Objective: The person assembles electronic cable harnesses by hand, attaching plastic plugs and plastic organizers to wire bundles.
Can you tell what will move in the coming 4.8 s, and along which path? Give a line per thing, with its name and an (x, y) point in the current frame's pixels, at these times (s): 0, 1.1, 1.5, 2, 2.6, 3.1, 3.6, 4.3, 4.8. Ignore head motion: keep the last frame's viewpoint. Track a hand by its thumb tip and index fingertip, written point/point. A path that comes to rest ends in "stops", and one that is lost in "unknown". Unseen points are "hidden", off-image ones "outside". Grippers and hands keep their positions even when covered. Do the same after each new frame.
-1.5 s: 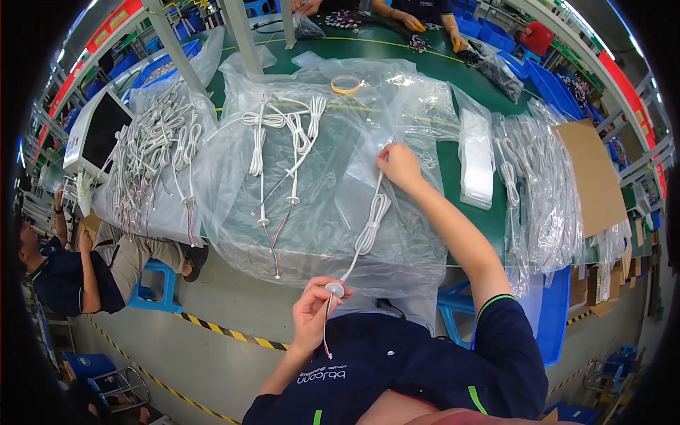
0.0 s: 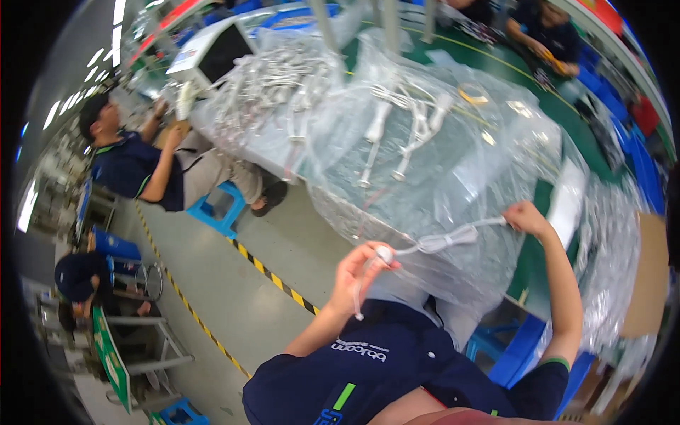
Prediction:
white bundled cable harness: (448, 240) (452, 235) (447, 237) (449, 236) (466, 220) (475, 191) (461, 208) (471, 227) (458, 229)
left hand: (381, 264)/(383, 265) (358, 253)/(363, 258) (358, 256)/(361, 260) (359, 256)/(365, 260) (365, 246)/(369, 249) (369, 216)/(371, 215) (529, 236)/(539, 204) (528, 268)/(535, 255) (497, 283)/(497, 274)
right hand: (505, 212)/(512, 224) (518, 202)/(521, 213) (506, 206)/(513, 216) (512, 196)/(516, 207) (522, 190)/(524, 200) (559, 168)/(552, 186) (543, 200)/(540, 221) (551, 258)/(552, 270) (511, 292)/(506, 305)

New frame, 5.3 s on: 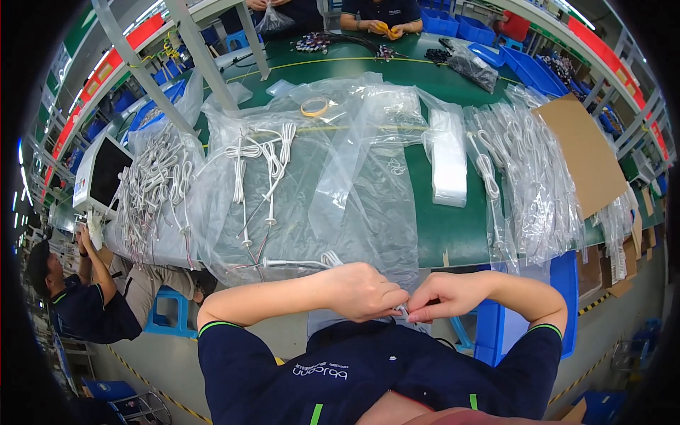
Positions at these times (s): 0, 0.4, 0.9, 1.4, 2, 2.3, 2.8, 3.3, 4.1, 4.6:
white bundled cable harness: (330, 260) (299, 261) (346, 266) (355, 261) (358, 258) (356, 257) (357, 253) (359, 230) (388, 278) (383, 297)
left hand: (396, 314)/(389, 301) (394, 267)/(393, 255) (389, 210)/(390, 206) (390, 208)/(392, 200) (389, 196)/(396, 189) (392, 203)/(397, 198) (380, 184)/(388, 178) (345, 148)/(365, 163) (376, 172)/(391, 159) (354, 191)/(376, 182)
right hand: (412, 321)/(429, 321) (414, 259)/(411, 271) (410, 211)/(400, 194) (405, 199)/(399, 182) (405, 191)/(412, 153) (407, 192)/(412, 153) (428, 191)/(431, 155) (370, 296)/(365, 302) (375, 235)/(358, 218) (400, 246)/(366, 282)

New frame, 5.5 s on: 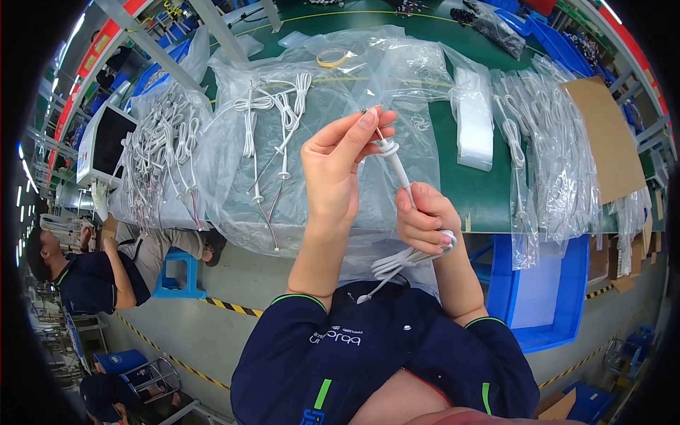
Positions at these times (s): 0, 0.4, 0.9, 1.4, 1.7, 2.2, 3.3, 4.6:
white bundled cable harness: (412, 256) (399, 249) (385, 254) (393, 257) (391, 259) (389, 259) (369, 231) (251, 225)
left hand: (366, 117)/(376, 107) (367, 136)/(364, 122) (402, 139)/(417, 130) (396, 160)/(399, 148) (394, 163)/(399, 155) (385, 157)/(392, 148) (368, 158)/(379, 150) (255, 220)/(252, 202)
right hand: (416, 182)/(404, 206) (407, 188)/(386, 204) (398, 188)/(380, 181) (399, 190)/(378, 198) (399, 194)/(379, 197) (397, 191)/(376, 201) (425, 168)/(424, 161) (262, 185)/(249, 166)

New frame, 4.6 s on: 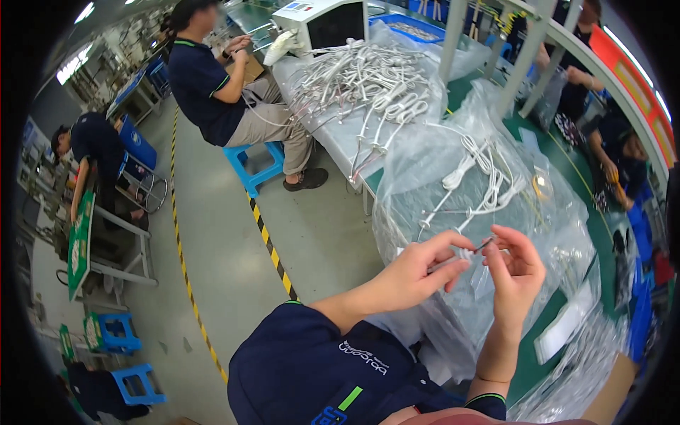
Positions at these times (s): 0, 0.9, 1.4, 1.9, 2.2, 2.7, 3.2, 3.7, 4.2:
white bundled cable harness: (452, 260) (436, 225) (425, 290) (379, 249) (371, 261) (399, 261) (412, 272) (421, 275) (421, 274)
left hand: (465, 266)/(472, 250) (439, 229)/(440, 220) (427, 294)/(428, 285) (404, 302)/(409, 289) (403, 300)/(406, 292) (418, 310)/(425, 300) (429, 316)/(440, 307) (433, 325)/(427, 310) (434, 326)/(429, 312)
right hand: (489, 250)/(498, 230) (452, 221)/(453, 214) (433, 292)/(441, 309) (408, 306)/(413, 324) (415, 309)/(430, 329) (432, 319)/(437, 327) (447, 323)/(433, 336) (449, 326)/(439, 345) (460, 326)/(445, 345)

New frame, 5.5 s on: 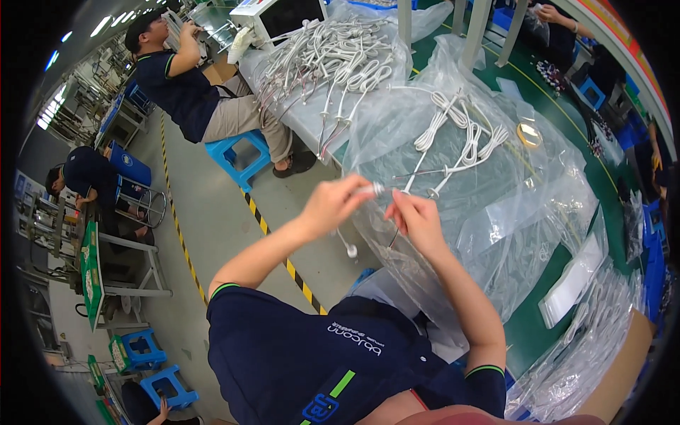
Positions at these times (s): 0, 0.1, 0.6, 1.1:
white bundled cable harness: (336, 228) (319, 204) (268, 156) (270, 152)
left hand: (364, 193)/(362, 185) (332, 156)/(328, 153) (249, 107)/(248, 109) (255, 108)/(253, 110)
right hand: (399, 194)/(391, 221) (403, 182)/(394, 207) (408, 202)/(416, 214) (416, 197)/(415, 210)

